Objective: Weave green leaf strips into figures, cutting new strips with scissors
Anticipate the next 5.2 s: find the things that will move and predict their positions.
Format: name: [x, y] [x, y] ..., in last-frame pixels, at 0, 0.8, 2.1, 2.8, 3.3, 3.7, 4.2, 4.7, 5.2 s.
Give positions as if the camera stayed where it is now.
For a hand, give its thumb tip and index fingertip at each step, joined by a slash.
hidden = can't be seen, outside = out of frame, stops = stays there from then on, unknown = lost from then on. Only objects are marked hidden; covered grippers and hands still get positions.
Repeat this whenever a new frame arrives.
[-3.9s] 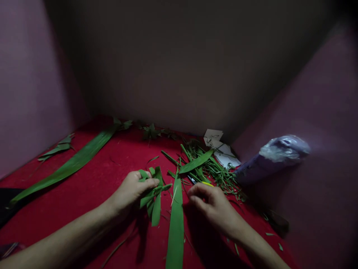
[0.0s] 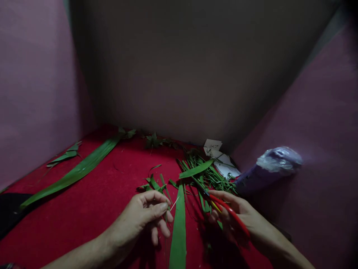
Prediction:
woven green leaf figure: [155, 186] [155, 186] [155, 186] [155, 186] [155, 186] [155, 186] [155, 186] [156, 194] [157, 196]
red and yellow handled scissors: [218, 205] [191, 234] [188, 234] [187, 233] [188, 233] [201, 203] [208, 199] stops
thin leaf stem sliver: [169, 207] [169, 207] [169, 213] [170, 213] [170, 212] [171, 216] [182, 205] [172, 177] [166, 180]
left hand: [171, 203]/[168, 207] [170, 205]/[167, 209] [174, 213]/[171, 217] [176, 212]/[171, 219] [175, 212]/[169, 218] [173, 210]/[170, 221] [158, 182]/[159, 181] [141, 189]/[145, 179] [149, 190]/[148, 198]
right hand: [215, 205]/[208, 194] [187, 261]/[187, 226] [187, 255]/[184, 217] [187, 246]/[184, 217] [182, 264]/[182, 223] [209, 209]/[207, 193] [178, 214]/[183, 224] [172, 180]/[172, 191] [168, 183]/[168, 193]

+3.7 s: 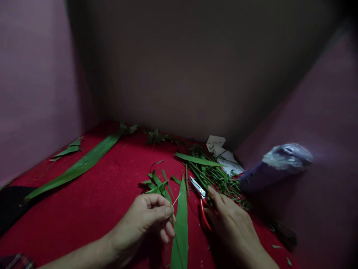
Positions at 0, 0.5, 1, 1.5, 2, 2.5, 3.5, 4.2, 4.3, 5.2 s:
woven green leaf figure: [156, 185] [156, 185] [157, 190] [159, 192] [158, 187] [164, 195] [158, 201] stops
red and yellow handled scissors: [204, 200] [211, 197] stops
thin leaf stem sliver: [173, 212] [184, 202] [173, 174] [167, 176] [184, 166] [174, 181] hidden hidden hidden [173, 184]
left hand: [175, 207]/[172, 218] [159, 178]/[161, 177] [143, 185]/[147, 175] [151, 186]/[150, 194] [156, 182]/[152, 182] [163, 191]/[160, 194] [167, 190]/[162, 196] [168, 193]/[159, 200] [168, 194]/[160, 201] [167, 197]/[155, 203]
right hand: [211, 205]/[209, 190] [180, 211]/[185, 221] [174, 177]/[174, 187] [170, 180]/[169, 189] [182, 167]/[182, 173] [170, 190]/[175, 192] [165, 193]/[170, 196] [165, 192]/[170, 197] [165, 195]/[171, 198] [166, 189]/[168, 196]

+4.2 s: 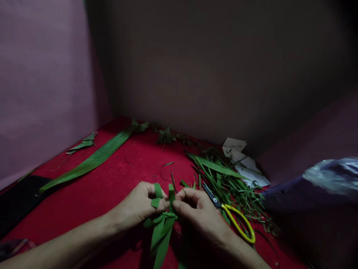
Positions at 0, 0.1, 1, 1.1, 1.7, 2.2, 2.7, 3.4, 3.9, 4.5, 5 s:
left hand: [177, 204]/[167, 209] [177, 205]/[168, 210] [176, 207]/[161, 212] [175, 209]/[160, 211] [174, 203]/[165, 209] [174, 202]/[171, 207] [176, 204]/[167, 211] [177, 205]/[169, 210] [175, 205]/[172, 211] [173, 193]/[165, 210] [176, 207]/[168, 216]

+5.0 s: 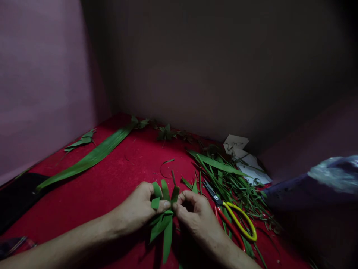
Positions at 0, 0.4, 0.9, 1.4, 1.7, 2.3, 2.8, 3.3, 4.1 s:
woven green leaf figure: [165, 213] [164, 211] [162, 207] [163, 210] [162, 210] stops
thin leaf stem sliver: hidden hidden [183, 192] [178, 192] [178, 192] [177, 192] [177, 192] [175, 195] [174, 194]
left hand: [176, 205]/[168, 214] [175, 200]/[167, 208] [171, 196]/[162, 201] [173, 199]/[165, 205] [171, 198]/[164, 205] [173, 198]/[170, 198] [172, 193]/[167, 200] [172, 195]/[167, 200] [173, 194]/[159, 204]
right hand: [174, 206]/[178, 211] [176, 196]/[179, 207] [187, 195]/[189, 210] [183, 196]/[183, 208] [184, 195]/[182, 201] [184, 197]/[179, 203] [184, 199]/[179, 204] [183, 199]/[179, 204] [180, 199]/[178, 206]

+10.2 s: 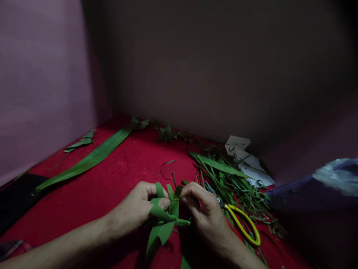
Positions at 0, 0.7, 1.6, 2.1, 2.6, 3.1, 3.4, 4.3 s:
woven green leaf figure: [167, 218] [167, 217] [167, 219] [164, 214] [172, 210] [169, 210] [172, 215] [170, 219]
thin leaf stem sliver: [176, 199] [176, 199] [175, 199] [175, 197] [175, 189] [173, 193] [176, 196] [176, 201]
left hand: [178, 200]/[165, 209] [177, 197]/[166, 208] [176, 198]/[165, 205] [175, 199]/[164, 206] [173, 195]/[168, 201] [175, 194]/[173, 201] [176, 200]/[174, 204] [177, 207]/[173, 211]
right hand: [185, 196]/[183, 206] [183, 196]/[182, 205] [182, 197]/[181, 203] [182, 198]/[184, 206] [187, 192]/[189, 201] [182, 191]/[185, 202] [177, 202]/[181, 207] [173, 211]/[180, 218]

